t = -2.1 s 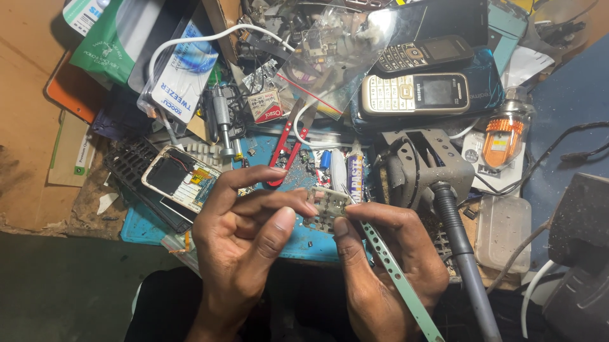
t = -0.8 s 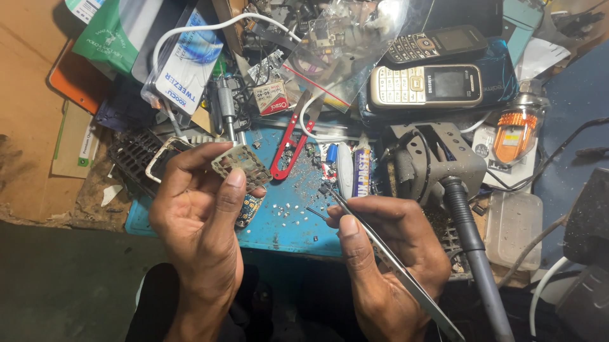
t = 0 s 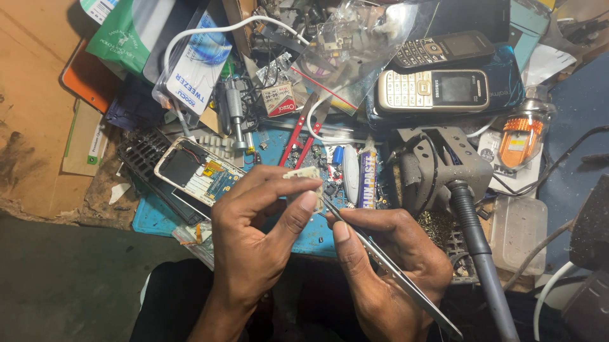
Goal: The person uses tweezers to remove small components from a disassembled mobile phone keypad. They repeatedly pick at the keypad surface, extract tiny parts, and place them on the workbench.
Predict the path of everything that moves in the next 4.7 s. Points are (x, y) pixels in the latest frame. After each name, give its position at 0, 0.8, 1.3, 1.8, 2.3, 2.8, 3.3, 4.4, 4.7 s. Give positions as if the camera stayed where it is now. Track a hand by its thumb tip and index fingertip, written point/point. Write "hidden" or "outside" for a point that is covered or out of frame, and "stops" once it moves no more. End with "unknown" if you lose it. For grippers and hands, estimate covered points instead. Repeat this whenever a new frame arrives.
small beige phone keypad membrane: (304, 184) (310, 201) (312, 198) (313, 199) (306, 201) (312, 203) (307, 202) (258, 175) (251, 171)
metal tweezers with perforated handle: (390, 266) (394, 258) (397, 256) (401, 255) (401, 258) (402, 259) (399, 268) stops
left hand: (312, 197)/(315, 183) (308, 206)/(314, 208) (326, 215)/(322, 202) (317, 213)/(319, 205) (316, 207)/(318, 197) (319, 211)/(319, 204) (324, 211)/(319, 201) (261, 172)/(261, 160) (254, 171)/(250, 153)
right hand: (342, 229)/(345, 216) (348, 231)/(351, 225) (351, 230)/(350, 223) (360, 230)/(355, 228) (360, 234)/(355, 229) (357, 232)/(356, 228) (349, 236)/(359, 224) (361, 226)/(374, 226) (357, 230)/(372, 226)

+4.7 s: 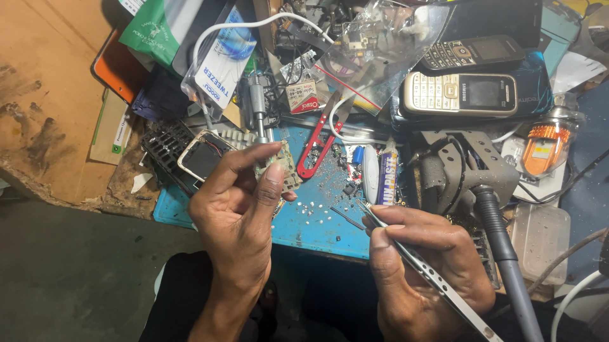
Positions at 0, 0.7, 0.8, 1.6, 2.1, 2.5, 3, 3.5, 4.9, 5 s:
small beige phone keypad membrane: (278, 168) (329, 192) (326, 190) (318, 184) (306, 178) (294, 175) (289, 169) (298, 167) stops
metal tweezers with perforated handle: (427, 273) (438, 275) (444, 271) (445, 268) (448, 264) (450, 262) (428, 252) (425, 252) (377, 238) (378, 238)
left hand: (281, 169)/(277, 150) (350, 210)/(342, 191) (337, 195)/(337, 184) (323, 188)/(301, 135) (303, 181)/(289, 150) (287, 169)/(279, 155) (280, 167)/(270, 161) (291, 170)/(279, 145) (293, 170)/(282, 150) (293, 170)/(282, 150)
right hand: (380, 233)/(396, 229) (380, 236)/(393, 233) (387, 234)/(399, 233) (388, 240)/(401, 232) (398, 231)/(393, 233) (418, 237)/(392, 233) (376, 226)/(380, 219) (375, 222)/(381, 216) (339, 229)/(342, 217) (341, 229)/(344, 216)

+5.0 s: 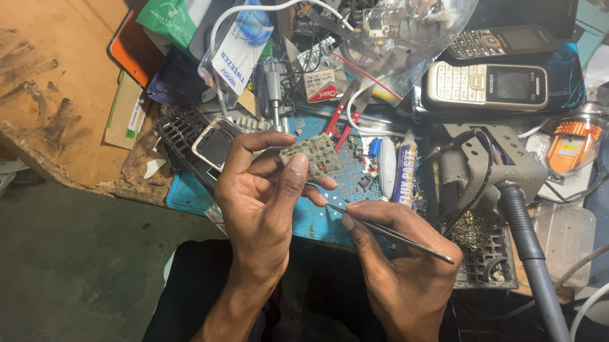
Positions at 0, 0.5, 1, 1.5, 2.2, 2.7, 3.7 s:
small beige phone keypad membrane: (313, 157) (309, 157) (311, 157) (312, 157) (342, 187) (340, 195) (344, 194)
metal tweezers with perforated handle: (389, 233) (388, 231) (389, 232) (389, 233) (439, 251) (439, 250) (446, 249)
left hand: (303, 159)/(293, 138) (301, 159)/(290, 138) (299, 158)/(303, 139) (299, 160)/(306, 147) (350, 189)/(346, 179) (346, 184)/(340, 187) (349, 192)/(346, 188)
right hand: (351, 222)/(354, 209) (350, 221)/(354, 208) (352, 220)/(355, 207) (352, 222)/(353, 210) (385, 220)/(397, 211) (386, 220)/(400, 214) (398, 218)/(410, 214)

